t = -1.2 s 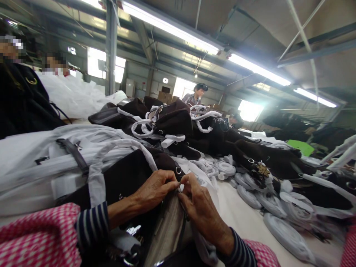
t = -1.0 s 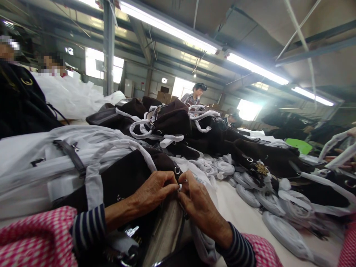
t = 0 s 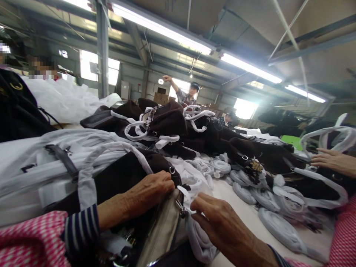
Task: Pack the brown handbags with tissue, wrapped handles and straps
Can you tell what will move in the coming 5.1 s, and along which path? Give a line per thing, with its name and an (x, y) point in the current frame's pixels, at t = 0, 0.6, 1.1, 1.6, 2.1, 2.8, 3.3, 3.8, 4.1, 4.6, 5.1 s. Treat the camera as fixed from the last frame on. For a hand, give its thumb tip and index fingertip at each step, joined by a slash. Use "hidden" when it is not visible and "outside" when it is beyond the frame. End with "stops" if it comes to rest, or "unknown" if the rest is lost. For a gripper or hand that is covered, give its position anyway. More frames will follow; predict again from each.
brown handbag with wrapped handles: (128, 208) (130, 201) (130, 201) (129, 201) (128, 202) (127, 200) (128, 202) (127, 201) (131, 187) (138, 178) (128, 206)
left hand: (166, 188)/(168, 197) (177, 180)/(175, 184) (182, 185)/(176, 188) (181, 181)/(176, 184) (180, 180)/(176, 183) (179, 179)/(174, 182) (177, 180)/(174, 185) (180, 181)/(173, 187) (181, 181)/(174, 190) (178, 184)/(173, 193) (179, 193)/(175, 200)
right hand: (195, 214)/(194, 218) (197, 186)/(198, 194) (186, 176)/(186, 182) (185, 175)/(183, 174) (182, 173)/(182, 180) (179, 176)/(179, 182) (176, 178)/(176, 184) (176, 179)/(177, 187) (177, 178)/(177, 186) (177, 179)/(178, 187) (193, 194)/(191, 193)

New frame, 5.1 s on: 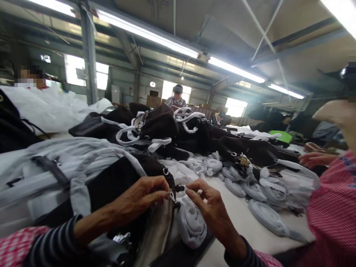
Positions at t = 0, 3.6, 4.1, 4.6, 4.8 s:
brown handbag with wrapped handles: (122, 209) (116, 217) (117, 212) (121, 212) (120, 214)
left hand: (171, 192)/(168, 199) (134, 190)/(134, 200) (137, 194)/(145, 202) (154, 204)/(160, 211) (150, 202)/(156, 202)
right hand: (184, 192)/(184, 192) (157, 237)/(153, 245) (167, 184)/(167, 189) (161, 202)/(159, 206) (158, 198)/(159, 202)

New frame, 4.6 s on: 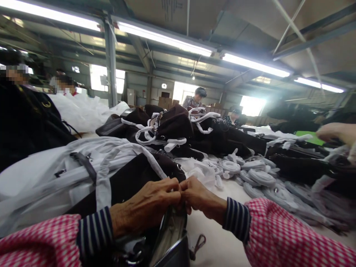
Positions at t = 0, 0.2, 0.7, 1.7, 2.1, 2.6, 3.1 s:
brown handbag with wrapped handles: (142, 208) (141, 209) (140, 211) (146, 205) (149, 207) (148, 212) (147, 211)
left hand: (172, 203)/(178, 211) (168, 201)/(173, 201) (167, 220)/(173, 212) (170, 196)/(176, 190) (175, 215)/(184, 207) (176, 224)/(185, 211) (177, 229)/(185, 207)
right hand: (179, 202)/(177, 205) (175, 197)/(176, 201) (175, 198)/(176, 201) (176, 200)/(176, 193) (179, 208)/(176, 196) (191, 215)/(185, 207) (181, 233)/(187, 241)

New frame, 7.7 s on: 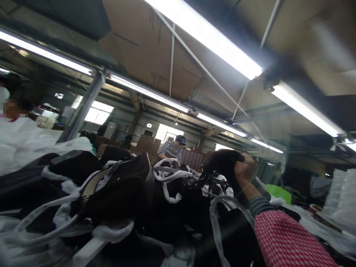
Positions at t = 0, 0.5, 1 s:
brown handbag with bare handles: (222, 167) (197, 175) (76, 212)

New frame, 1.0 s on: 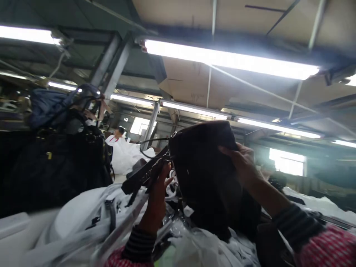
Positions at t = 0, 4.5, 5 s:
brown handbag with bare handles: (206, 178) (212, 214) (220, 159)
right hand: (220, 147)/(221, 144) (251, 245)/(257, 261) (253, 179)/(263, 172)

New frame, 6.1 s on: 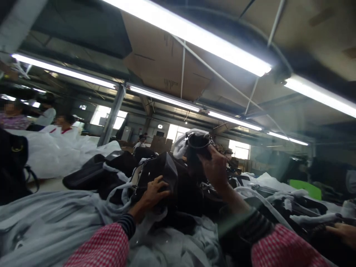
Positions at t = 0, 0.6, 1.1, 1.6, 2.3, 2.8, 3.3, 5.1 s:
brown handbag with wrapped handles: (197, 167) (163, 216) (171, 214) (176, 201) (94, 219) (75, 241) outside outside
left hand: (167, 192)/(167, 187) (106, 213)/(106, 211) (120, 200)/(115, 202) (158, 152)/(159, 149) (103, 175)/(108, 173) (103, 182)/(103, 186) (132, 253)/(123, 248) outside/(158, 250)
right hand: (200, 155)/(200, 154) outside/(152, 263) outside/(168, 258) (168, 240)/(161, 237) outside unknown

